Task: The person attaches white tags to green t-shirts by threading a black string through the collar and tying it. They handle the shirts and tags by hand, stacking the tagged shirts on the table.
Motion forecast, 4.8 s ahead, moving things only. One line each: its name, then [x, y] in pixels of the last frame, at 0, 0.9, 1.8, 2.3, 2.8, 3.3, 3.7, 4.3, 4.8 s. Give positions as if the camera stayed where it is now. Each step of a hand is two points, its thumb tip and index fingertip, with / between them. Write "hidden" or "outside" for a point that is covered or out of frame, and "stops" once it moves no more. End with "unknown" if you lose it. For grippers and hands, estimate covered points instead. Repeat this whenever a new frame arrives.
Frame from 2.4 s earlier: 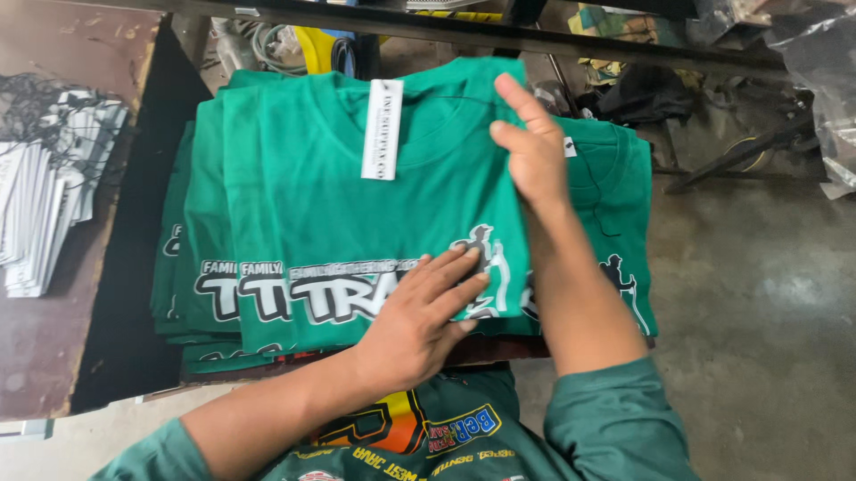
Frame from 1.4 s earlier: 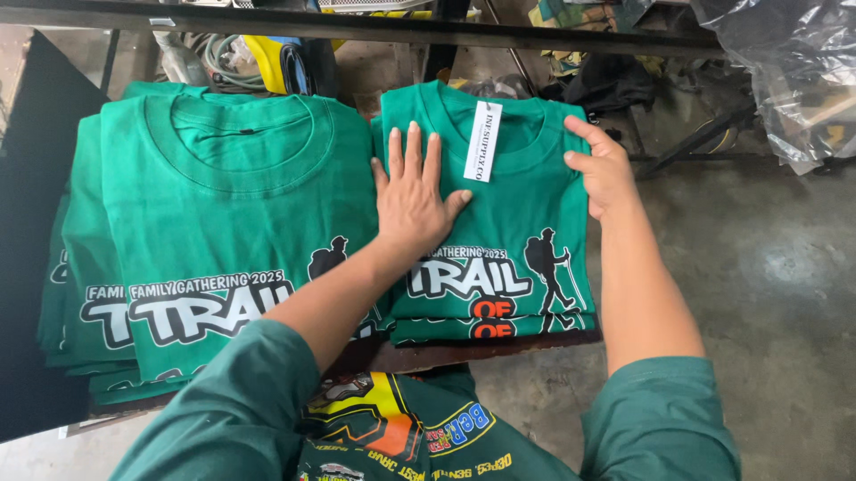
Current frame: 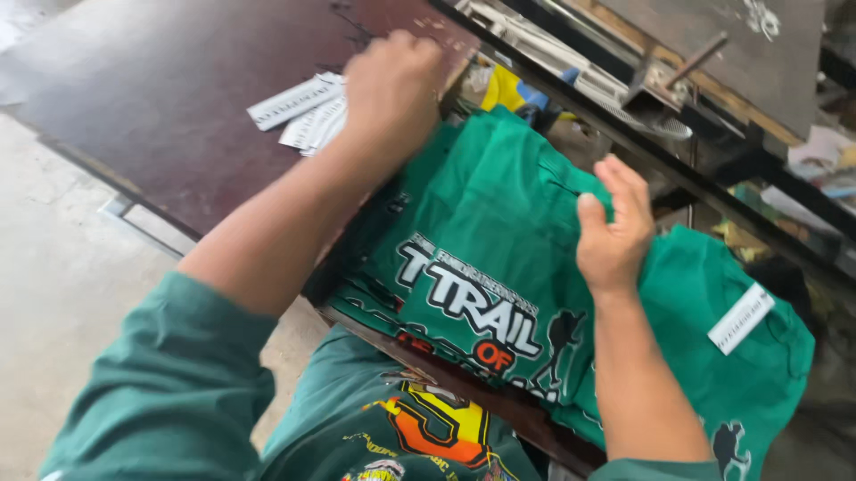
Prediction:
white hang tag with black string: hidden [354, 126] [370, 115] [392, 120] [340, 98] [371, 123] [375, 121] [397, 130] [503, 202]
left hand: [416, 81]/[421, 68] [341, 98]/[334, 86] [350, 69]/[353, 29] [400, 75]/[417, 36] [372, 59]/[392, 15] [397, 86]/[419, 46] [399, 79]/[423, 37] [415, 79]/[438, 39] [521, 157]/[551, 135]
right hand: [591, 194]/[599, 167] [420, 112]/[413, 99] [426, 116]/[419, 102] [446, 120]/[435, 78] [469, 116]/[425, 84] [446, 140]/[431, 96] [428, 136]/[416, 127] [446, 122]/[432, 114] [590, 155]/[591, 143]

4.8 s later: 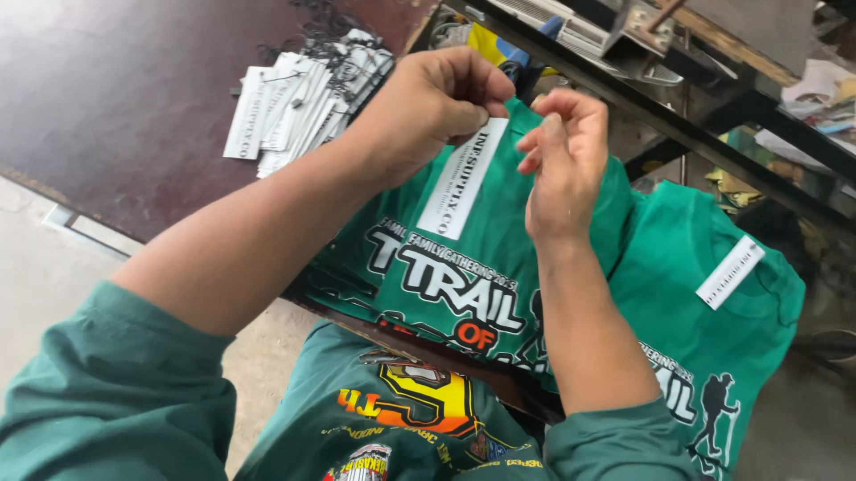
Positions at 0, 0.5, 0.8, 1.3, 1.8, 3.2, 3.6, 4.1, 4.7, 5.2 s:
white hang tag with black string: [463, 178] [502, 188] [501, 211] [461, 236] [459, 226] [466, 185] [461, 194] stops
left hand: [476, 126]/[505, 99] [523, 146]/[547, 119] [521, 168]/[540, 136] [475, 193]/[486, 168] [474, 180]/[485, 154] [562, 207]/[555, 202] [547, 139]/[542, 138] [542, 157]/[536, 154] [543, 165]/[535, 167] [545, 154]/[540, 152]
right hand: [550, 117]/[553, 103] [549, 185]/[544, 182] [556, 195]/[563, 173] [503, 217]/[508, 201] [505, 212]/[509, 219] [573, 194]/[583, 189] [563, 166]/[564, 155] [555, 164]/[558, 158] [565, 169]/[569, 160] [559, 164]/[564, 162]

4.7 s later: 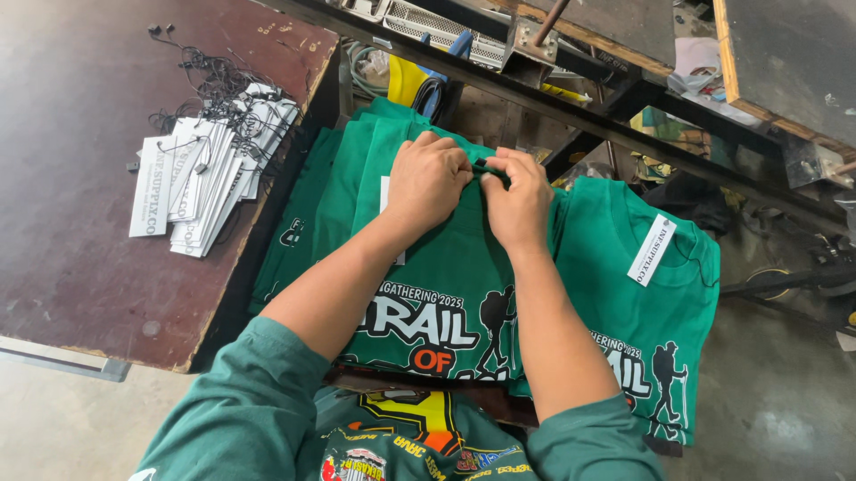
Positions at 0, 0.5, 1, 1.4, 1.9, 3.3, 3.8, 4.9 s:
left hand: [467, 176]/[460, 179] [467, 164]/[462, 164] stops

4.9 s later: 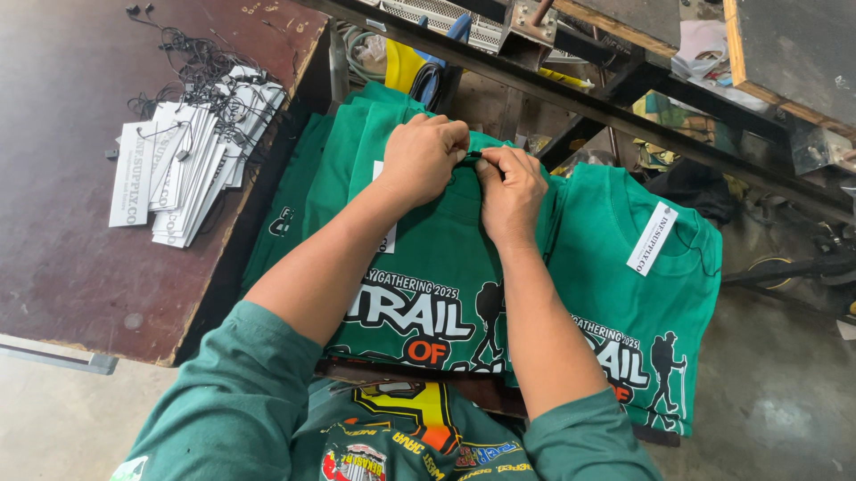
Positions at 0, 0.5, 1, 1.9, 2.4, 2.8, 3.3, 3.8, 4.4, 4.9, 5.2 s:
white hang tag with black string: [384, 207] [384, 207] [383, 207] [385, 207] [387, 206] [387, 207] [387, 206] [390, 212] [477, 171] [475, 186] [475, 186]
left hand: [462, 154]/[456, 154] [464, 154]/[457, 155] [467, 157]/[459, 155] [462, 153]/[455, 153] [465, 153]/[459, 155] [467, 155]/[462, 154] [470, 154]/[463, 155] [476, 144]/[473, 143] [492, 241]/[504, 213] [509, 325]/[499, 325] [490, 274]/[482, 277]
right hand: [479, 162]/[482, 160] [478, 163]/[480, 161] [476, 165]/[479, 162] [484, 166]/[485, 163] [483, 164]/[483, 160] [480, 157]/[483, 152] [481, 158]/[483, 156] [504, 154]/[502, 156] [627, 190]/[625, 194] [616, 215]/[613, 212] [593, 234]/[589, 230]

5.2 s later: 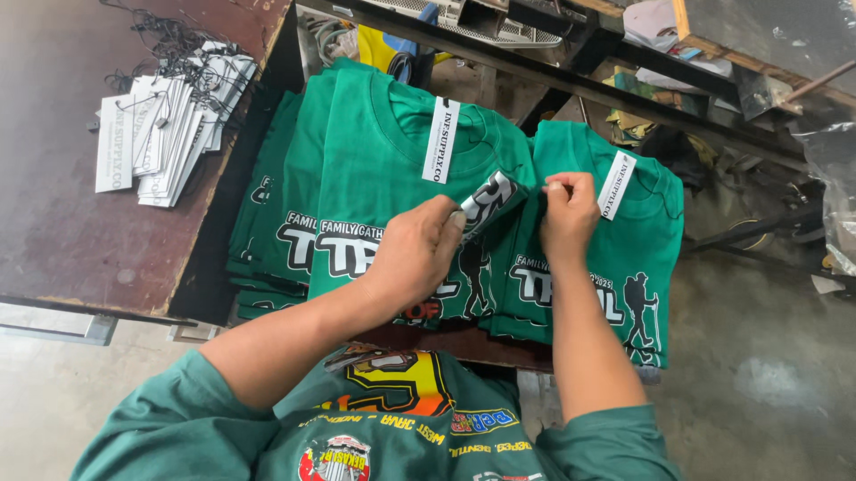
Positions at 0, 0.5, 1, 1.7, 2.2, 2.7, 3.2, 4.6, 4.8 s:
folded green printed t-shirt: [417, 203] [421, 199] [431, 197] [445, 196] [645, 213] [612, 228] [612, 220] [533, 203] [533, 203]
white hang tag with black string: [440, 140] [438, 140] [439, 137] [448, 132] [633, 159] [613, 183] stops
left hand: [459, 218]/[453, 223] [473, 264]/[474, 262] [465, 291]/[487, 271] [481, 287]/[494, 270] [668, 304]/[679, 288] [654, 278]/[679, 230] [631, 308]/[626, 245] [439, 143]/[423, 103] [195, 70]/[200, 55]
right hand: [557, 185]/[553, 182] [506, 154]/[530, 153] [516, 143]/[539, 126] [527, 143]/[543, 108] [700, 169]/[724, 137] [668, 205]/[690, 173] [636, 210]/[661, 182] [622, 154]/[646, 126] [496, 124]/[510, 94]

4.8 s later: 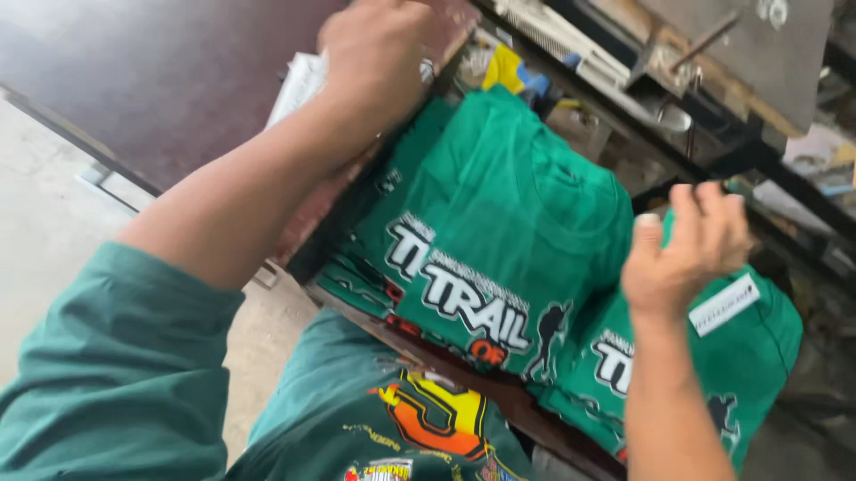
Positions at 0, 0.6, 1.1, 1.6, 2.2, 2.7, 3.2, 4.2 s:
white hang tag with black string: hidden [326, 102] [326, 95] [326, 83] [361, 72] [505, 174] [496, 211] [488, 221]
left hand: [399, 61]/[409, 50] [313, 63]/[317, 51] [314, 68]/[324, 59] [329, 93]/[319, 68] [350, 82]/[378, 38] [494, 181]/[524, 154] [526, 152]/[531, 140] [517, 181]/[524, 173]
right hand: [654, 213]/[677, 190] [383, 106]/[377, 85] [352, 69]/[361, 76] [377, 40]/[372, 44] [447, 87]/[446, 87] [570, 178]/[564, 176] [559, 216]/[556, 205] [557, 193]/[560, 186]

